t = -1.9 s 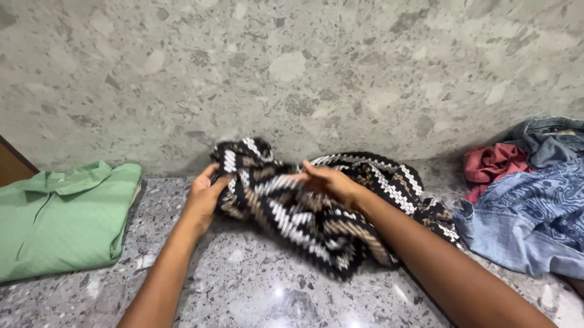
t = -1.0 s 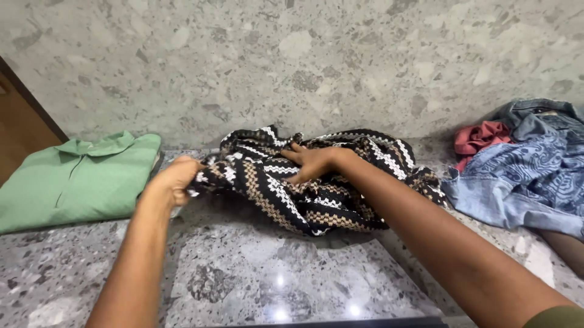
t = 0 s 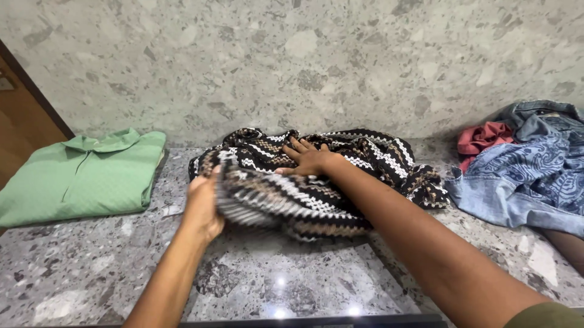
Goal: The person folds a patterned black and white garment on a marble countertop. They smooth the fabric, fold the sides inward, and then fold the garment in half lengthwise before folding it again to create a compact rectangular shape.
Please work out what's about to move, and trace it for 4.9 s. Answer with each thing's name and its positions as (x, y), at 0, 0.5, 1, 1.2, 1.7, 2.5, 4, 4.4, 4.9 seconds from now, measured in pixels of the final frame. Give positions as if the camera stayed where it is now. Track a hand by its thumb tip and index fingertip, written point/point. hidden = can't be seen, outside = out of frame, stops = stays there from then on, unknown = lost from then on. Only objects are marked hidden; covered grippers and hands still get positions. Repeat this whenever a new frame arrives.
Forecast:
black, white and tan striped knit shirt: (310, 187) (293, 200) (298, 194) (297, 193) (292, 194) (294, 199) (306, 206) (316, 214) (315, 210)
left hand: (216, 166)/(225, 177) (169, 231)/(151, 232) (335, 176)/(337, 166) (378, 187)/(364, 166) (380, 199)/(379, 192) (372, 190)/(363, 154) (427, 234)/(438, 227) (300, 155)/(300, 148) (268, 150)/(274, 143)
right hand: (279, 174)/(285, 146) (279, 172)/(285, 145) (355, 150)/(374, 139) (389, 171)/(378, 137) (403, 123)/(401, 119) (402, 156)/(408, 157) (426, 146)/(441, 160) (443, 146)/(444, 138) (374, 183)/(373, 152)

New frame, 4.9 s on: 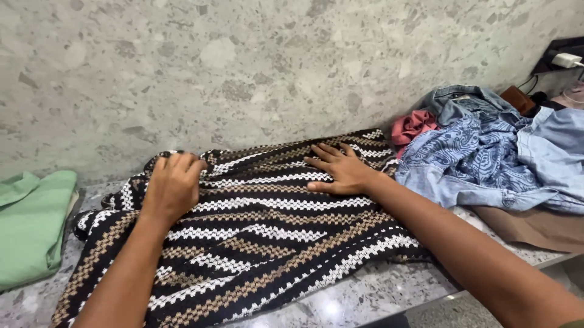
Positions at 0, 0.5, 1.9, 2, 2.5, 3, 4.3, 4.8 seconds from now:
black, white and tan striped knit shirt: (255, 228) (246, 231) (257, 231) (256, 233) (250, 235) (244, 235) (248, 234) (248, 230)
left hand: (194, 173)/(200, 165) (201, 195)/(186, 179) (200, 185)/(172, 186) (194, 187)/(161, 188) (190, 161)/(176, 165) (179, 164)/(175, 168) (179, 161)/(175, 166) (343, 142)/(339, 134)
right hand: (310, 188)/(307, 157) (283, 163)/(306, 154) (321, 160)/(325, 153) (318, 167)/(320, 152) (345, 141)/(351, 137) (324, 135)/(352, 132) (347, 130)/(358, 124) (374, 137)/(371, 124)

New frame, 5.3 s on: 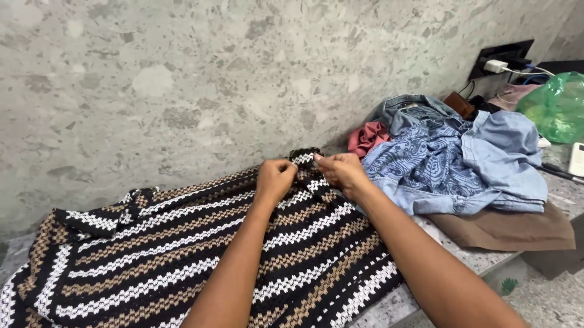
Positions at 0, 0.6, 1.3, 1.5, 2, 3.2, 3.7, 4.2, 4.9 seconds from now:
left hand: (296, 164)/(293, 167) (277, 153)/(278, 149) (290, 177)/(295, 160) (295, 172)/(289, 160) (311, 179)/(305, 161) (342, 204)/(339, 194) (328, 201)/(332, 191) (318, 192)/(320, 180) (323, 177)/(306, 158)
right hand: (316, 156)/(322, 166) (327, 179)/(322, 174) (331, 187)/(337, 181) (323, 170)/(324, 163) (325, 177)/(333, 182) (361, 217)/(362, 218) (364, 205)/(345, 186) (370, 209)/(368, 190) (349, 249)/(348, 209)

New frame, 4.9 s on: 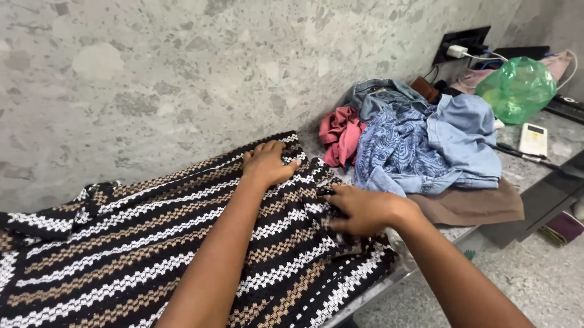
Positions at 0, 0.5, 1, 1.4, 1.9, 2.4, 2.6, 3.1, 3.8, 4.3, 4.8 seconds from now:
black, white and tan striped knit shirt: (182, 251) (182, 252) (177, 258) (175, 250) (176, 257) (177, 253) (169, 269) (179, 278) (181, 274) (167, 279) (168, 277)
left hand: (299, 161)/(281, 142) (283, 165)/(313, 152) (287, 158)/(298, 150) (282, 140)/(293, 134) (300, 147)/(296, 137) (269, 139)/(279, 130) (221, 149)/(230, 145) (39, 232)/(38, 230) (1, 242)/outside outside outside
right hand: (327, 231)/(325, 192) (319, 201)/(325, 200) (336, 223)/(356, 208) (370, 268)/(370, 235) (287, 226)/(300, 193) (272, 230)/(290, 185) (231, 186)/(252, 181) (170, 192)/(179, 178) (167, 203)/(175, 170) (198, 175)/(191, 164) (262, 155)/(251, 146)

